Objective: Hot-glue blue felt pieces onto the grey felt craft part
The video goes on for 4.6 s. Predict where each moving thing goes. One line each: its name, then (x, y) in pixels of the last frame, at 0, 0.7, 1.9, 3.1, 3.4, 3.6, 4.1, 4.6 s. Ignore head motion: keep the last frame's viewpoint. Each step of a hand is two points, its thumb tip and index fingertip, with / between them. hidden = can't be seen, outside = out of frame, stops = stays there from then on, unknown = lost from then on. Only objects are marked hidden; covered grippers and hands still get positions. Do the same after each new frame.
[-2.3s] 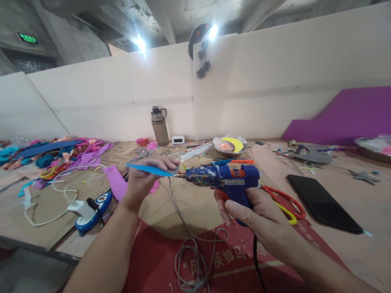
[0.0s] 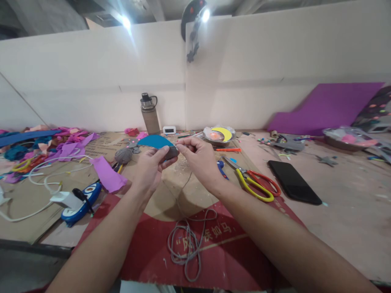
blue and grey felt crescent: (160, 143) (163, 143) (163, 140) (175, 138) (176, 139) (177, 139) (179, 143) (185, 141)
right hand: (178, 145)/(176, 146) (176, 145)/(176, 151) (174, 147)/(176, 152) (173, 151)/(173, 153) (176, 148)/(178, 150) (176, 147)/(182, 149) (176, 147)/(187, 156) (180, 144)/(190, 154)

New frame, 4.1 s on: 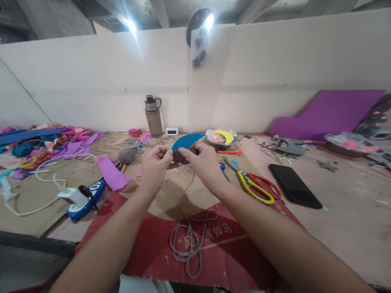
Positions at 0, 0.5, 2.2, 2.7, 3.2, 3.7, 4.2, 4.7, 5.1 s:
blue hot glue gun: (222, 168) (222, 168) (213, 172) (216, 151) (210, 151) (203, 151) stops
blue and grey felt crescent: (183, 143) (189, 142) (140, 128) (159, 134) (172, 138) (178, 137) stops
left hand: (175, 149)/(172, 152) (171, 147)/(178, 149) (135, 135)/(135, 138) (154, 139)/(153, 141) (168, 145)/(166, 145) stops
right hand: (180, 148)/(191, 156) (184, 145)/(194, 154) (213, 171)/(215, 178) (212, 165)/(212, 161) unknown

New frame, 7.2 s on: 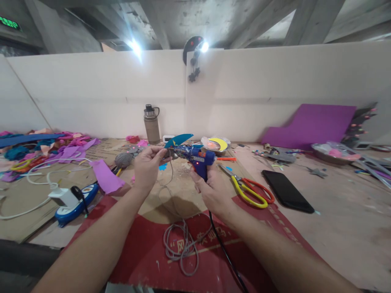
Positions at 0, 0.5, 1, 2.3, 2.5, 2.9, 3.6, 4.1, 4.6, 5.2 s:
blue hot glue gun: hidden hidden (207, 152) (205, 151) (204, 151) (209, 148) (200, 170) (197, 170) (197, 170) hidden
blue and grey felt crescent: (175, 142) (171, 140) (168, 139) (172, 144) (172, 145) (175, 148) (180, 149) (187, 153) (188, 153) (191, 154)
left hand: (167, 149)/(165, 150) (165, 148)/(163, 148) (163, 146)/(160, 148) (165, 152)/(167, 151) (166, 152)/(167, 152) (167, 155)/(170, 154) (174, 154)/(173, 153) (181, 155)/(178, 157) (182, 157)/(177, 161) (182, 158)/(183, 157)

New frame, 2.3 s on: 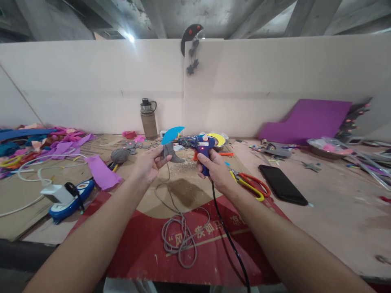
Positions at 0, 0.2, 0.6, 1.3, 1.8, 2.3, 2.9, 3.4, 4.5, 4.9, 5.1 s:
blue hot glue gun: (203, 146) (202, 146) (207, 143) (199, 165) (202, 162) stops
blue and grey felt crescent: (169, 139) (169, 139) (173, 143) (178, 143) (185, 147) (186, 148) (189, 149) (188, 149) (182, 154) stops
left hand: (162, 147)/(164, 146) (163, 147)/(164, 147) (165, 151)/(167, 149) (171, 148)/(170, 148) (178, 150)/(175, 152) (180, 151)/(175, 155) (180, 152)/(180, 152) (180, 153)/(180, 154) (191, 164)/(192, 161) (190, 161)/(188, 161) (188, 160)/(188, 162)
right hand: (197, 154)/(198, 155) (197, 154)/(198, 154) (202, 152)/(203, 152) (195, 158)/(200, 159) (190, 153)/(191, 157) (192, 151)/(192, 155) (196, 151)/(204, 157) (194, 153)/(200, 157) (189, 158)/(186, 160) stops

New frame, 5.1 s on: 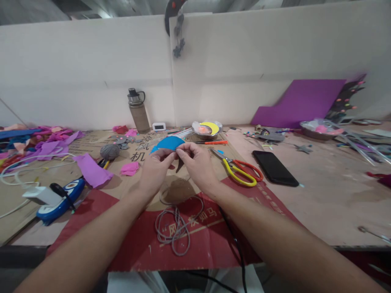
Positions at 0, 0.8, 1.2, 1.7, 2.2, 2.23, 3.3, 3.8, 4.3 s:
blue hot glue gun: (188, 152) (188, 152) (188, 152) (188, 152) (188, 152) (188, 152) (193, 157) (201, 129) (180, 139)
blue and grey felt crescent: (169, 145) (169, 145) (167, 145) (168, 148) (120, 128) (118, 128) (114, 126) (138, 130) (143, 132)
grey yarn strand: (173, 226) (173, 226) (173, 226) (173, 226) (171, 227) (171, 228) (164, 228) stops
left hand: (178, 152)/(178, 154) (176, 151)/(175, 157) (173, 149)/(169, 153) (174, 154)/(168, 156) (125, 133)/(121, 136) (122, 132)/(117, 135) (121, 129)/(116, 135) (142, 133)/(138, 139) (147, 135)/(146, 141)
right hand: (178, 149)/(176, 152) (177, 151)/(179, 153) (179, 149)/(179, 147) (179, 153)/(179, 156) (160, 186)/(155, 191) (157, 193)/(152, 198) (193, 166)/(201, 164) (197, 142)/(198, 142) (180, 158)/(177, 153)

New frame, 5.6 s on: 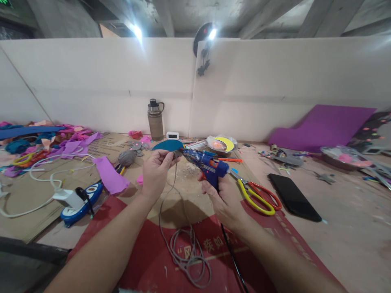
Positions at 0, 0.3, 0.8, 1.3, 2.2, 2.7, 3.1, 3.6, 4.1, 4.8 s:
blue hot glue gun: (208, 164) (208, 164) (208, 164) (212, 163) (213, 164) (214, 163) (214, 163) (215, 162) (217, 160) (221, 176)
blue and grey felt crescent: (170, 146) (170, 146) (171, 146) (170, 146) (170, 145) (170, 145) (169, 145) (170, 145) (166, 144) (172, 157)
left hand: (175, 151)/(172, 155) (176, 151)/(172, 154) (176, 151)/(172, 155) (172, 152)/(170, 156) (172, 151)/(169, 154) (171, 151)/(169, 154) (171, 151)/(169, 154) (172, 151)/(169, 155) (169, 149)/(163, 153) (176, 159)/(178, 153)
right hand: (204, 179)/(201, 178) (204, 181)/(200, 178) (203, 181)/(199, 179) (206, 179)/(203, 176) (207, 180)/(204, 177) (208, 179)/(204, 177) (208, 179)/(204, 176) (209, 179)/(205, 177) (212, 166)/(210, 166) (184, 163)/(190, 158)

